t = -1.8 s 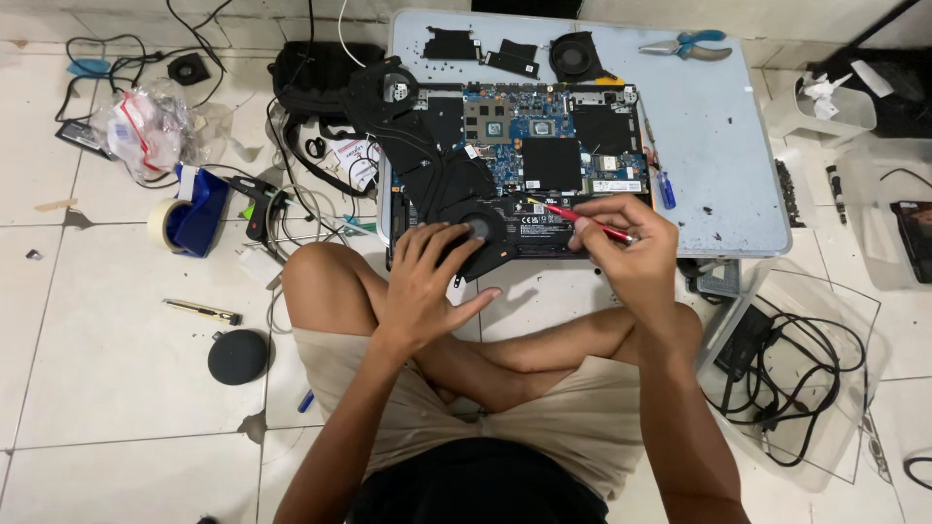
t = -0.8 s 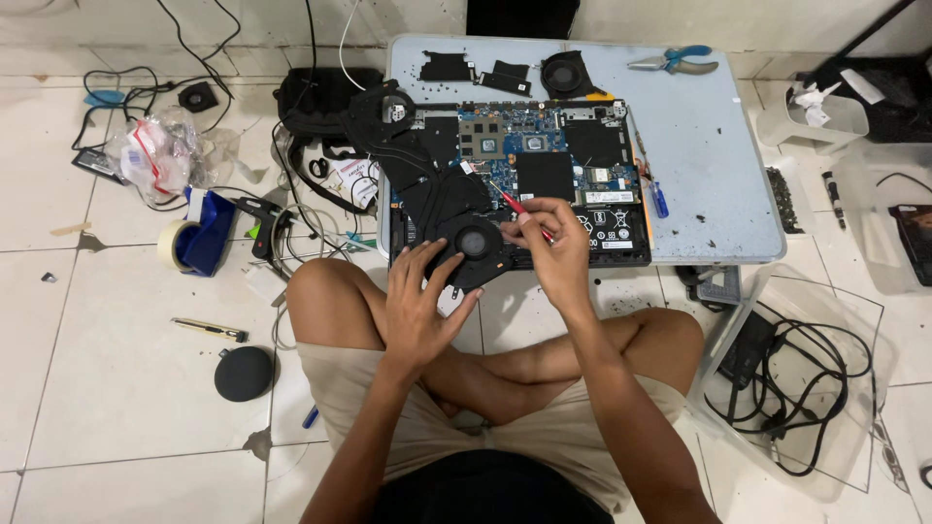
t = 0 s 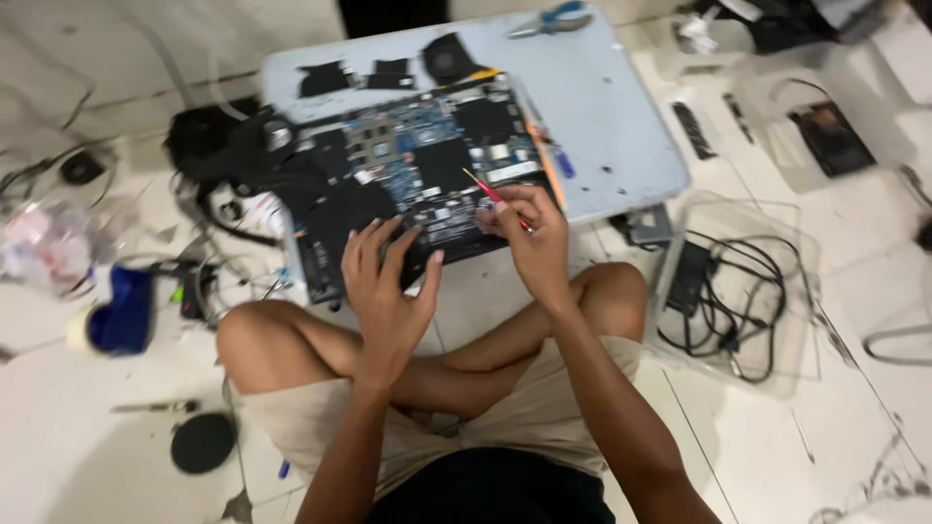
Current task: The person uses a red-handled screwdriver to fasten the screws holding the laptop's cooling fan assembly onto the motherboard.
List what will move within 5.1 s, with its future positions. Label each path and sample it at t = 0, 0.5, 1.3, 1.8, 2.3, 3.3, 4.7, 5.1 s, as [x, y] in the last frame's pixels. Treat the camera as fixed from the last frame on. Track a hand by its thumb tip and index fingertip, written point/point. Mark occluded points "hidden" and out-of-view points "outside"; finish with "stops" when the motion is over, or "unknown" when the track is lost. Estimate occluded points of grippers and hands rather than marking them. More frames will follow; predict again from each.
red-handled screwdriver: [498, 199] [562, 206] [467, 233] [461, 234] [459, 231] [490, 218] [608, 210] [624, 153]
black cooling fan and heatsink assembly: [320, 196] [338, 200] [340, 193] [339, 198] [345, 194] [359, 165] [515, 142] [539, 128]
left hand: [439, 252]/[420, 230] [483, 247]/[468, 226] [366, 229]/[328, 214] [362, 268]/[348, 307] [373, 278]/[373, 300] [387, 260]/[378, 257] [517, 214]/[511, 200] [513, 221]/[504, 196]
right hand: [502, 205]/[500, 192] [563, 206]/[561, 195] [471, 244]/[468, 231] [465, 243]/[461, 230] [463, 242]/[461, 228] [493, 234]/[491, 216] [610, 222]/[608, 210] [628, 161]/[619, 149]

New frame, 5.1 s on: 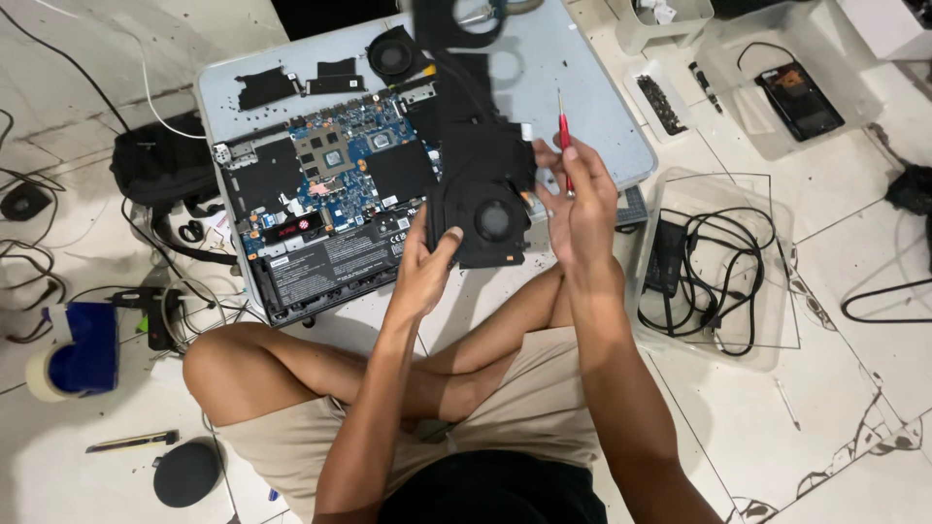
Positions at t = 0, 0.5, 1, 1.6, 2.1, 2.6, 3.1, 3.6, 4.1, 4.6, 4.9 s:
red-handled screwdriver: [565, 141] [652, 134] [742, 159] [687, 146] [671, 143] [668, 145] [654, 144] [653, 146] [665, 151] [631, 227] [626, 231]
black cooling fan and heatsink assembly: [473, 124] [567, 112] [663, 101] [607, 88] [586, 85] [583, 85] [572, 85] [572, 89] [586, 90] [599, 99] [604, 100]
left hand: [461, 225]/[450, 197] [514, 205]/[514, 177] [555, 180]/[571, 180] [532, 194]/[523, 168] [519, 196]/[510, 161] [518, 204]/[508, 170] [509, 196]/[496, 147] [496, 204]/[487, 174] [508, 202]/[501, 174] [521, 207]/[519, 189] [527, 209]/[529, 191]
right hand: [569, 150]/[560, 137] [653, 152]/[649, 137] [740, 181]/[739, 162] [683, 171]/[688, 147] [669, 172]/[674, 146] [665, 169]/[670, 145] [654, 171]/[659, 143] [652, 172]/[660, 144] [665, 176]/[673, 150] [625, 229]/[630, 210] [622, 233]/[624, 215]

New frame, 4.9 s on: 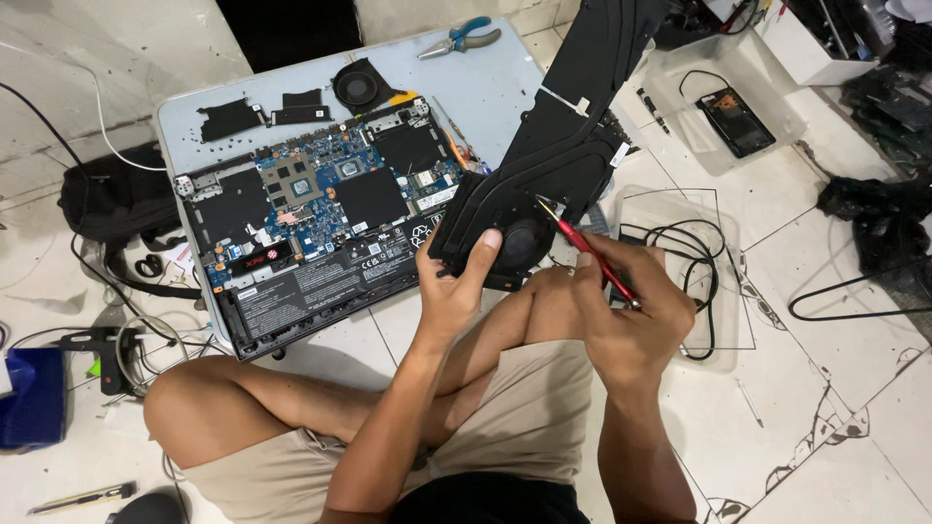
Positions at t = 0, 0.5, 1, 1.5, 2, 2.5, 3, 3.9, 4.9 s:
red-handled screwdriver: [588, 250] [584, 250] [584, 251] [585, 252] [587, 254] [585, 252] [584, 252] [571, 236] [498, 245]
black cooling fan and heatsink assembly: [561, 131] [561, 134] [564, 138] [566, 139] [566, 140] [565, 140] [569, 143] [518, 140] [442, 160]
left hand: [496, 233]/[497, 216] [498, 234]/[498, 209] [495, 235]/[501, 223] [498, 231]/[505, 226] [500, 236]/[505, 222] [502, 238]/[506, 219] [501, 232]/[508, 230] [468, 234]/[468, 221] [422, 231]/[417, 242]
right hand: [585, 253]/[586, 236] [584, 249]/[579, 232] [581, 249]/[577, 231] [582, 247]/[576, 231] [581, 247]/[577, 233] [581, 248]/[576, 235] [581, 245]/[575, 232] [573, 243]/[564, 221] [480, 243]/[490, 237]

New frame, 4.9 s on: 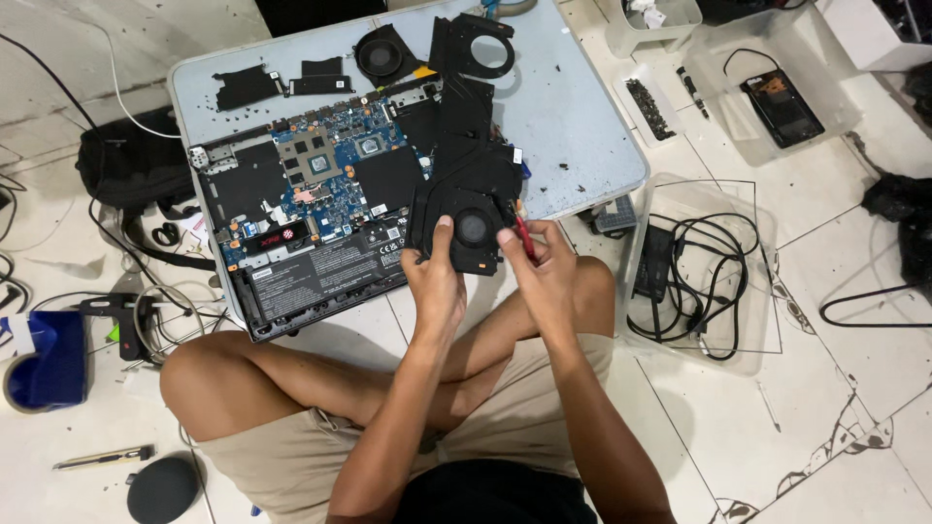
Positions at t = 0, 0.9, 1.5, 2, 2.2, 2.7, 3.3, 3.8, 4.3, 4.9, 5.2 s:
red-handled screwdriver: [524, 237] [511, 234] [473, 238] [469, 240] [468, 243] [462, 249] [466, 249] [477, 252] [473, 256] [460, 263] [462, 274]
black cooling fan and heatsink assembly: [469, 143] [457, 145] [411, 150] [404, 155] [404, 157] [400, 160] [406, 160] [402, 161] stops
left hand: [444, 218]/[439, 229] [438, 221]/[431, 230] [400, 232]/[395, 245] [392, 235]/[393, 230] [373, 263]/[348, 245] [370, 269]/[336, 234] [385, 268]/[372, 250] [387, 270]/[374, 251] [433, 244]/[428, 217] [431, 247]/[428, 231] [428, 260]/[428, 246]
right hand: [505, 234]/[516, 228] [482, 235]/[486, 244] [446, 241]/[454, 256] [445, 244]/[450, 258] [443, 248]/[450, 264] [437, 249]/[449, 269] [454, 246]/[461, 269] [458, 255]/[468, 269] [464, 261]/[458, 273] [470, 265]/[451, 286] [466, 279]/[457, 289]

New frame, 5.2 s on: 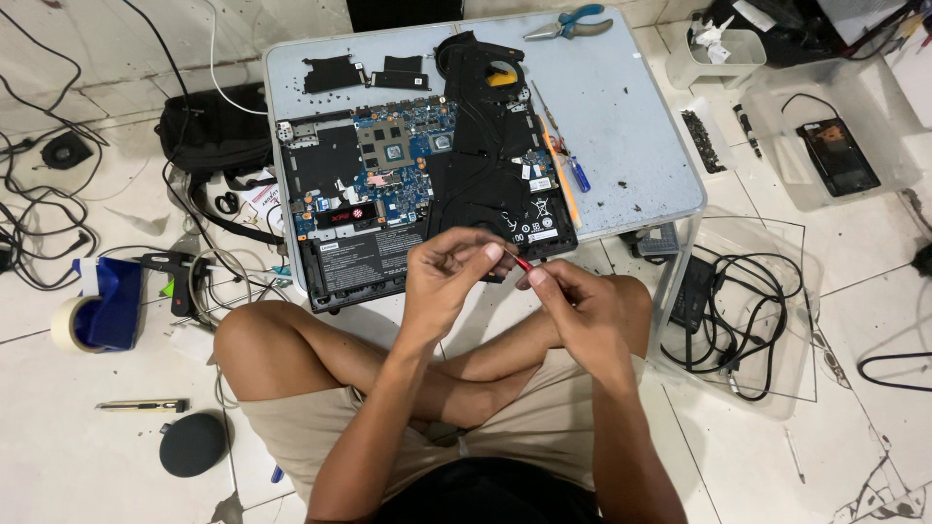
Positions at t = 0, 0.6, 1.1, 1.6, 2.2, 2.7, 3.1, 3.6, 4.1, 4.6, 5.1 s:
red-handled screwdriver: [529, 268] [539, 272] [557, 259] [567, 252] [525, 197] [509, 196] [508, 198] [503, 194] [486, 180] stops
left hand: [498, 250]/[499, 238] [489, 265]/[489, 255] [495, 252]/[495, 247] [514, 242]/[520, 239] [459, 227]/[448, 213] [460, 231]/[448, 216] [460, 231]/[447, 217] [460, 230]/[447, 217] [460, 223]/[453, 209] [469, 207]/[463, 204] [469, 205]/[464, 202]
right hand: [532, 273]/[521, 282] [537, 270]/[534, 256] [551, 262]/[551, 251] [554, 253]/[555, 244] [510, 200]/[511, 193] [494, 198]/[495, 193] [494, 200]/[493, 195] [489, 199]/[488, 191] [474, 185]/[485, 187] [472, 181]/[489, 188] [474, 184]/[474, 162]

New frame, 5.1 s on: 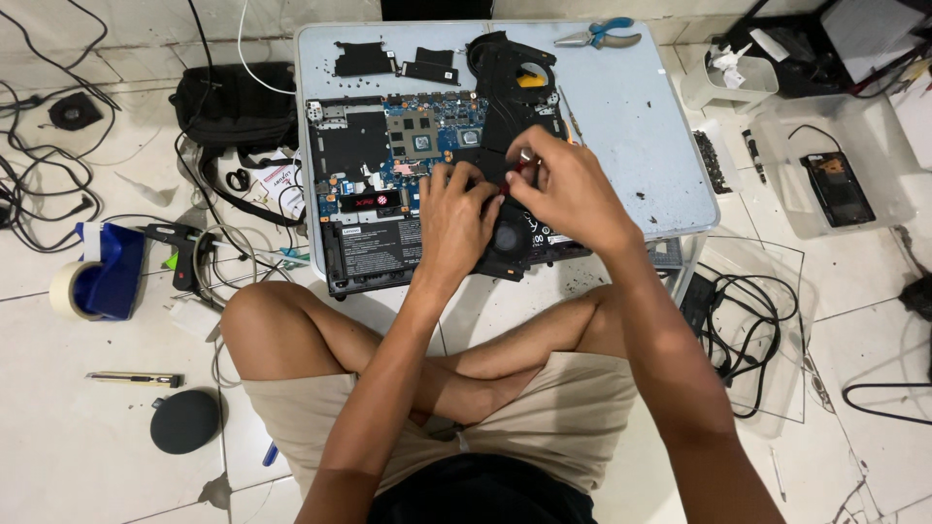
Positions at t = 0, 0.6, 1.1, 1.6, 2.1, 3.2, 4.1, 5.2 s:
red-handled screwdriver: [514, 176] [505, 182] [503, 187] [505, 176] [505, 176] [574, 204] [586, 221] [575, 217]
left hand: [496, 201]/[492, 198] [476, 205]/[483, 199] [476, 208]/[486, 202] [479, 206]/[490, 200] [479, 205]/[493, 200] [500, 213]/[502, 198] [504, 211]/[515, 204] [502, 204]/[511, 196]
right hand: [508, 179]/[510, 158] [512, 168]/[528, 167] [514, 179]/[526, 175] [514, 184]/[512, 170] [513, 189]/[505, 175] [569, 211]/[574, 195] [581, 223]/[587, 210] [576, 220]/[575, 207]

